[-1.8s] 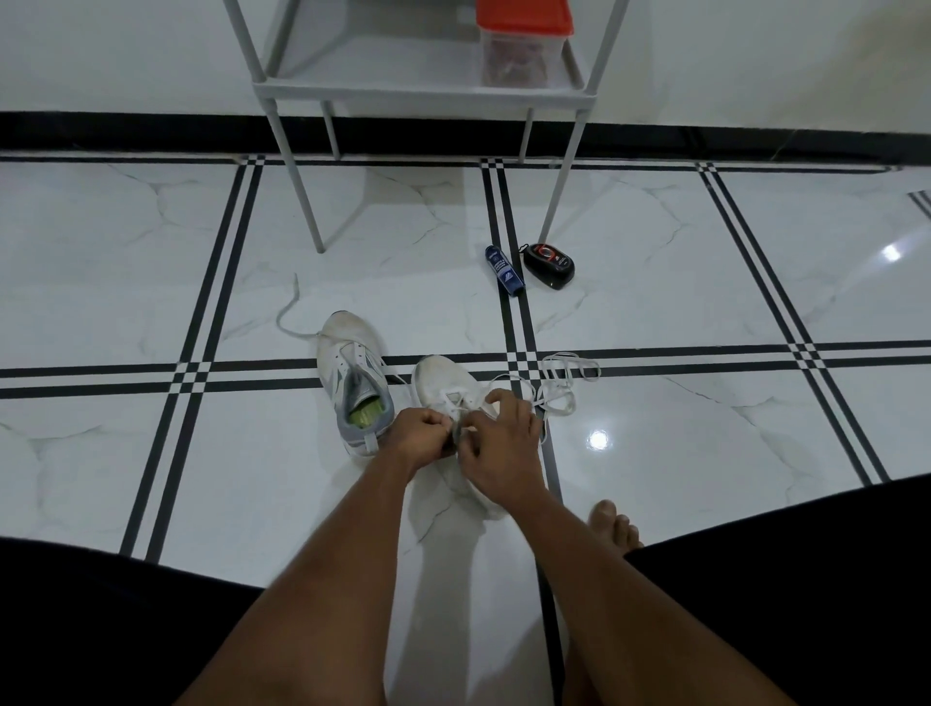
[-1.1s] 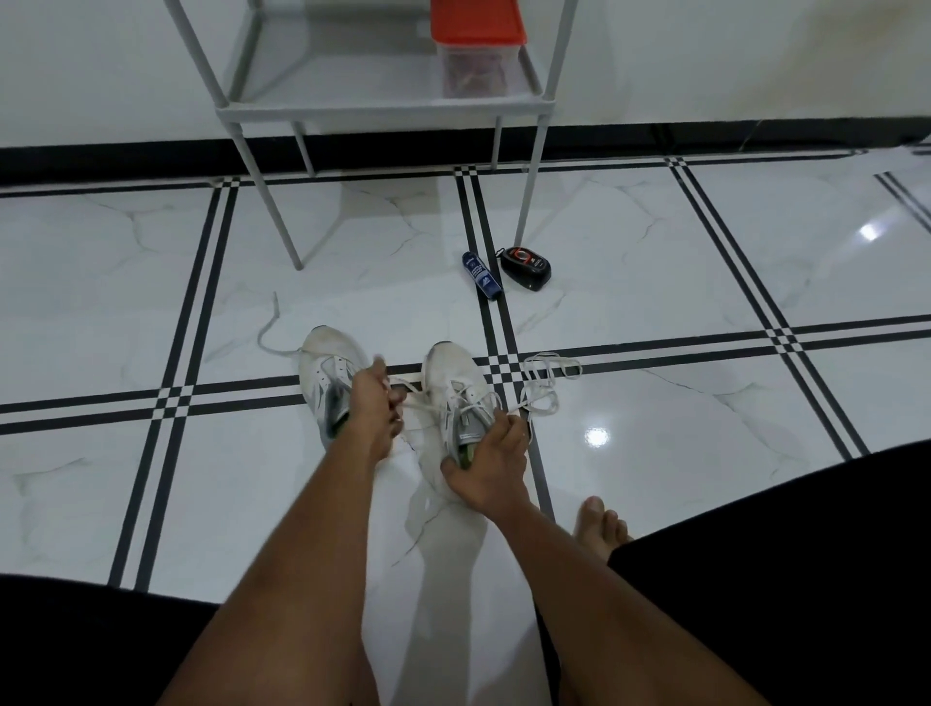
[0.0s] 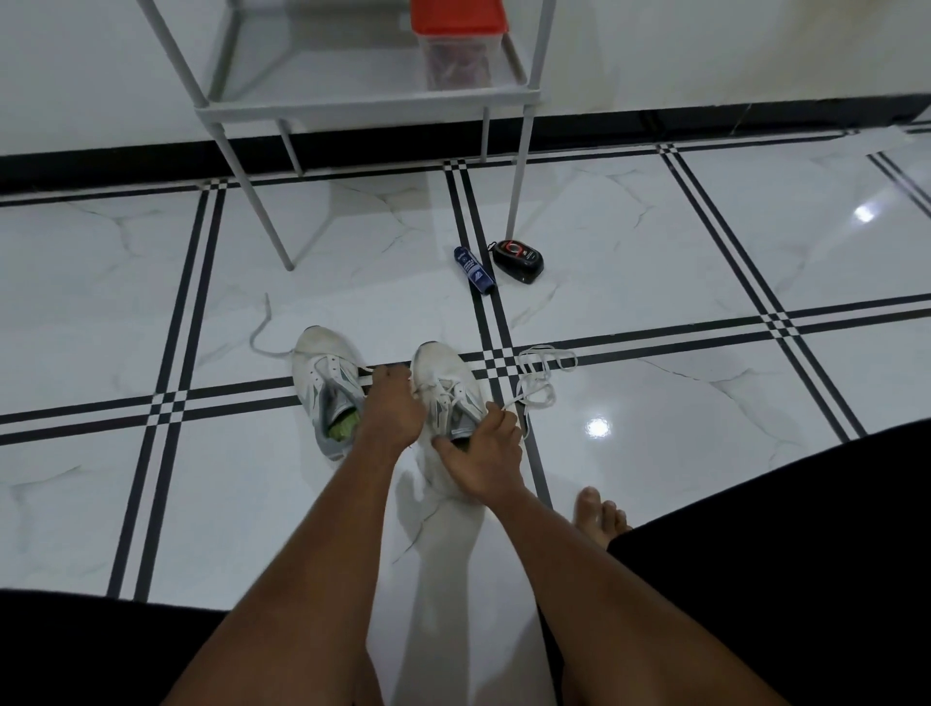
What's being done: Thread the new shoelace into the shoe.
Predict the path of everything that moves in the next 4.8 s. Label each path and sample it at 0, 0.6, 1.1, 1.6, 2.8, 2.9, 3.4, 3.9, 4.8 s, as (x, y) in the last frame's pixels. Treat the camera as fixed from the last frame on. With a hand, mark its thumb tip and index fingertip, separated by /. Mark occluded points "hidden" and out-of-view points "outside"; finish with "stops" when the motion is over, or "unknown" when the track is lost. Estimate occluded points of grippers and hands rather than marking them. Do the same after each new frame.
new white shoelace: (432, 389) (440, 381) (455, 402) (453, 394) (456, 395) (459, 396) stops
left hand: (412, 401)/(406, 384) (443, 378)/(441, 374) (462, 410)/(469, 403) (460, 406)/(463, 406) (458, 419)/(471, 417) (459, 414)/(469, 409) (456, 411)/(457, 394) (459, 413)/(453, 400) (456, 419)/(455, 403)
right hand: (436, 439)/(487, 412) (474, 427)/(482, 421) (484, 420)/(481, 434) (485, 423)/(486, 442) (481, 415)/(479, 428) (480, 412)/(479, 426) (481, 416)/(481, 421) (490, 414)/(487, 418) (477, 403)/(474, 429)

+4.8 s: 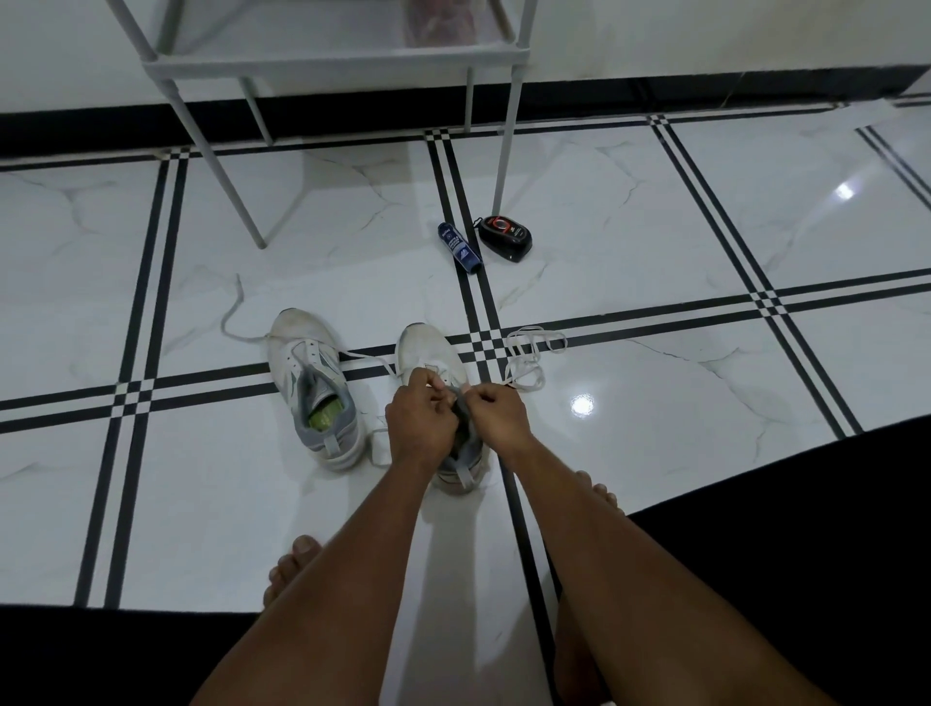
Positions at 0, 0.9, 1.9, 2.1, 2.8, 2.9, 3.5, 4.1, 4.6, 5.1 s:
white sneaker with green insole: (444, 406) (430, 407) (434, 406) (438, 406) (436, 411) (436, 413) (436, 413) (436, 413) (436, 413) (434, 423)
new white shoelace: (451, 386) (453, 363) (431, 387) (428, 373) (433, 323) (439, 320) (452, 379) (434, 364) (436, 370) (431, 399)
left hand: (443, 405)/(443, 389) (424, 413)/(417, 415) (412, 396)/(413, 404) (411, 355)/(408, 339) (432, 281)/(460, 315) (435, 293)/(460, 306) (351, 346)/(326, 346) (421, 351)/(420, 341) (440, 367)/(439, 361) (409, 394)/(411, 397)
right hand: (465, 388)/(462, 414) (460, 340)/(456, 346) (449, 390)/(449, 401) (451, 393)/(450, 409) (433, 402)/(438, 363) (418, 388)/(418, 355) (448, 362)/(444, 362) (455, 370)/(445, 369) (445, 364)/(443, 374) (440, 415)/(455, 422)

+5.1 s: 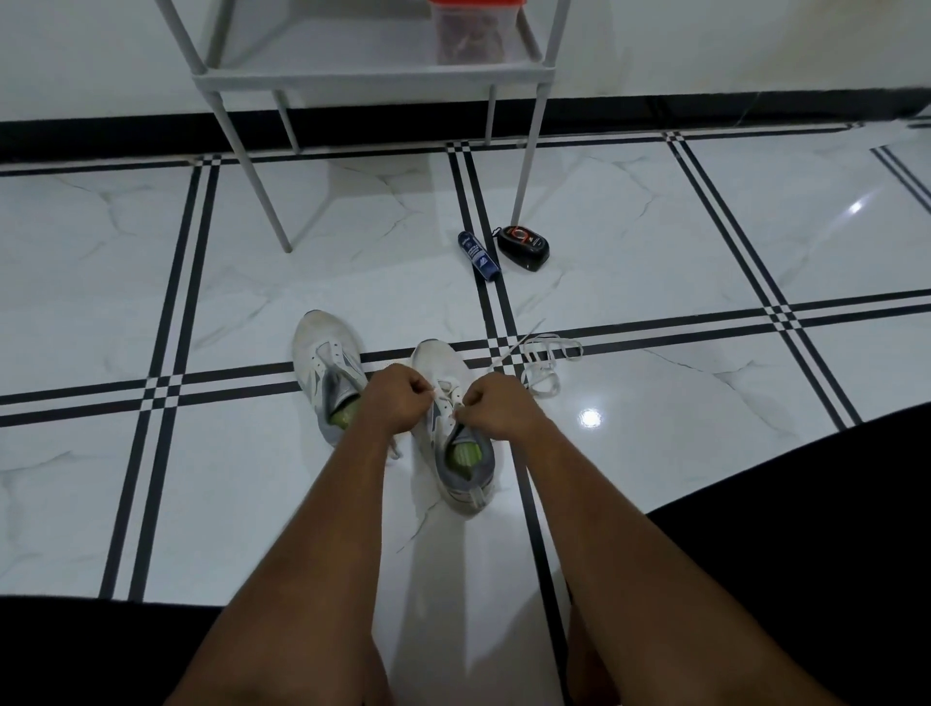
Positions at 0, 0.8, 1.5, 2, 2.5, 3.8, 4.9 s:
new white shoelace: (451, 402) (456, 404) (454, 410) (455, 410) (455, 411) (445, 404) (463, 368)
left hand: (430, 396)/(431, 399) (443, 401)/(445, 413) (433, 416)/(448, 412) (439, 412)/(449, 409) (444, 400)/(452, 405) (428, 418)/(426, 416) (425, 419)/(426, 416)
right hand: (460, 418)/(474, 425) (476, 408)/(471, 417) (472, 406)/(466, 413) (473, 409)/(462, 410) (468, 407)/(459, 409) (449, 393)/(467, 424) (478, 312)/(468, 321)

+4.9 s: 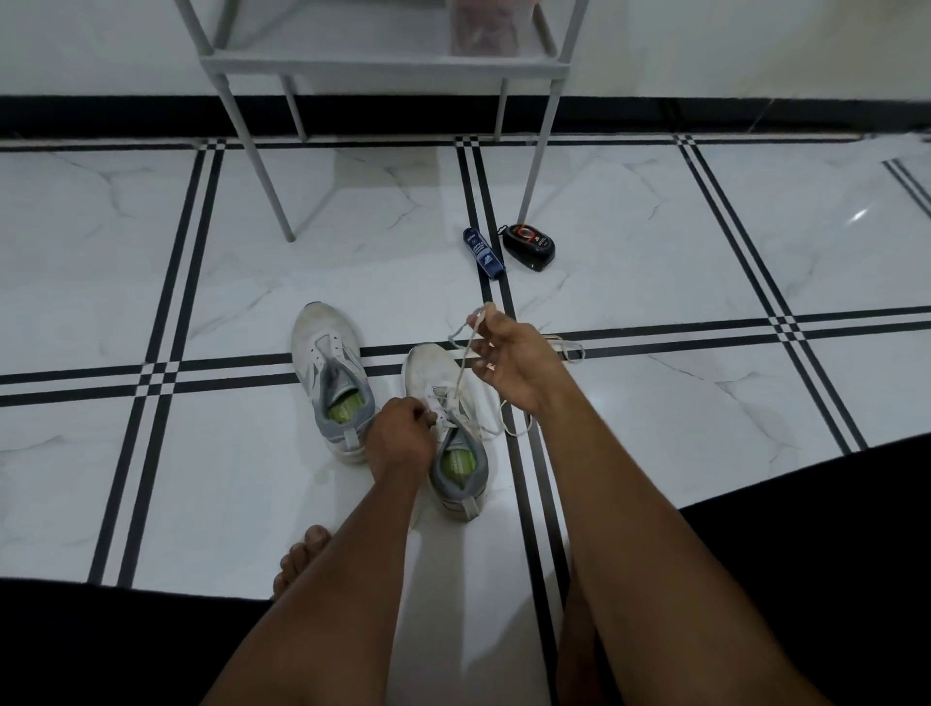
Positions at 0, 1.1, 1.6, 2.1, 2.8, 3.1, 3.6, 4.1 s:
new white shoelace: (464, 367) (489, 360) (472, 389) (453, 402) (447, 413) (446, 414) (444, 413) (441, 389)
left hand: (423, 416)/(424, 413) (485, 382)/(491, 394) (439, 417)/(427, 429) (454, 429)/(434, 430) (431, 441)/(436, 427) (430, 444)/(436, 427) (428, 429)/(435, 427) (419, 382)/(427, 390)
right hand: (482, 311)/(471, 320) (503, 299)/(478, 319) (487, 374)/(483, 384) (461, 397)/(457, 404) (452, 413)/(452, 415) (458, 419)/(456, 420) (452, 420)/(447, 423) (440, 429)/(483, 399)

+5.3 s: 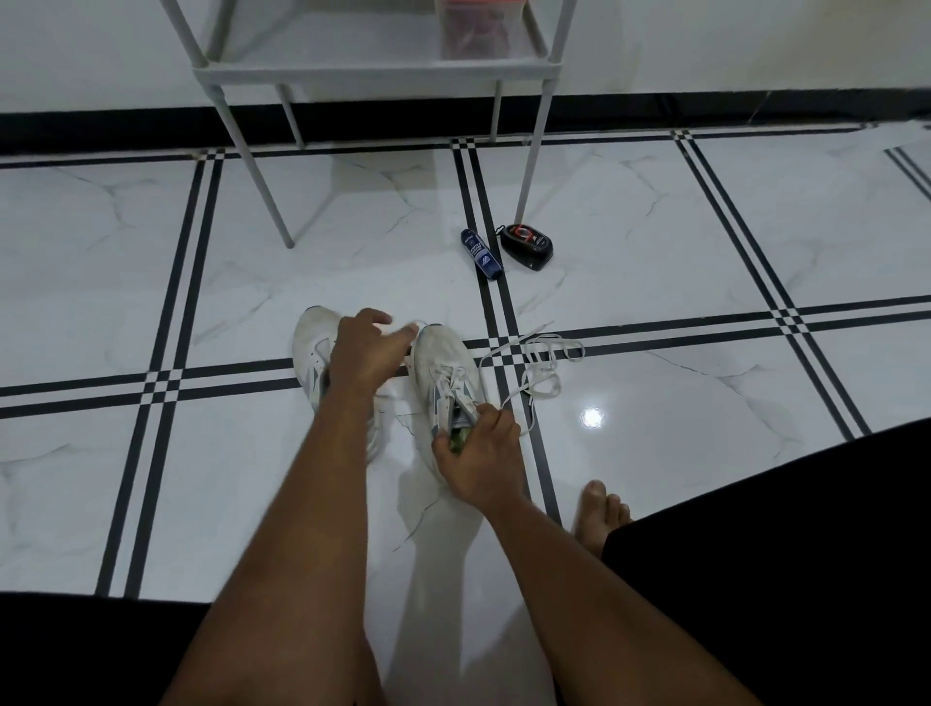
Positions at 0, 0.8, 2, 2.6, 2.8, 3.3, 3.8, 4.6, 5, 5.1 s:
new white shoelace: (432, 370) (436, 379) (424, 368) (449, 383) (454, 384) (457, 389) (463, 391) (461, 387) (475, 377) (476, 369)
left hand: (414, 326)/(395, 327) (401, 358)/(399, 372) (459, 400)/(458, 404) (449, 400)/(452, 389) (452, 402)/(443, 386) (450, 400)/(434, 399) (440, 405)/(427, 420) (430, 406)/(422, 416) (424, 407)/(420, 416) (414, 391)/(417, 405)
right hand: (443, 432)/(483, 416) (456, 418)/(481, 415) (489, 409)/(476, 411) (482, 402)/(475, 407) (474, 400)/(470, 408) (476, 393)/(471, 403) (470, 365)/(485, 404) (463, 387)/(462, 392) (484, 351)/(479, 359) (485, 333)/(478, 342)

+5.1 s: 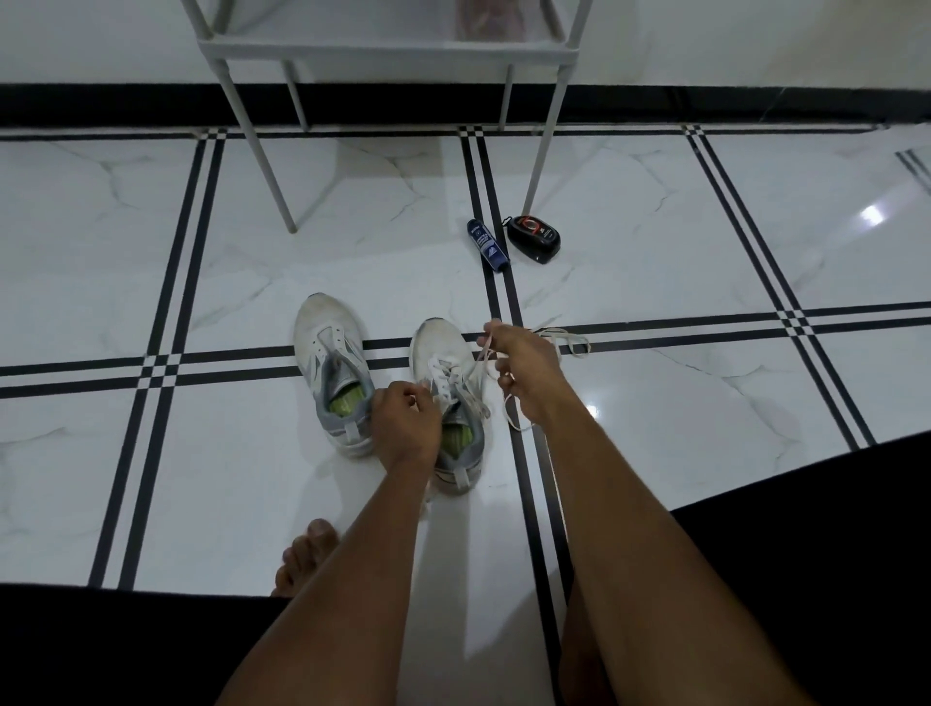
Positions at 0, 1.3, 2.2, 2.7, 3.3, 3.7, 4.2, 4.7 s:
new white shoelace: (482, 362) (499, 369) (440, 389) (440, 388) (424, 370) (411, 374) (418, 362) (441, 369)
left hand: (418, 383)/(421, 397) (445, 372)/(437, 384) (422, 410)/(426, 402) (426, 419)/(433, 415) (415, 360)/(424, 359) (371, 339)/(380, 346) (393, 349)/(406, 339) (424, 360)/(412, 392)
right hand: (492, 327)/(484, 335) (503, 313)/(500, 331) (448, 401)/(450, 410) (448, 402)/(455, 406) (431, 428)/(492, 404) (433, 429)/(489, 409) (433, 426)/(502, 406) (460, 381)/(471, 399)

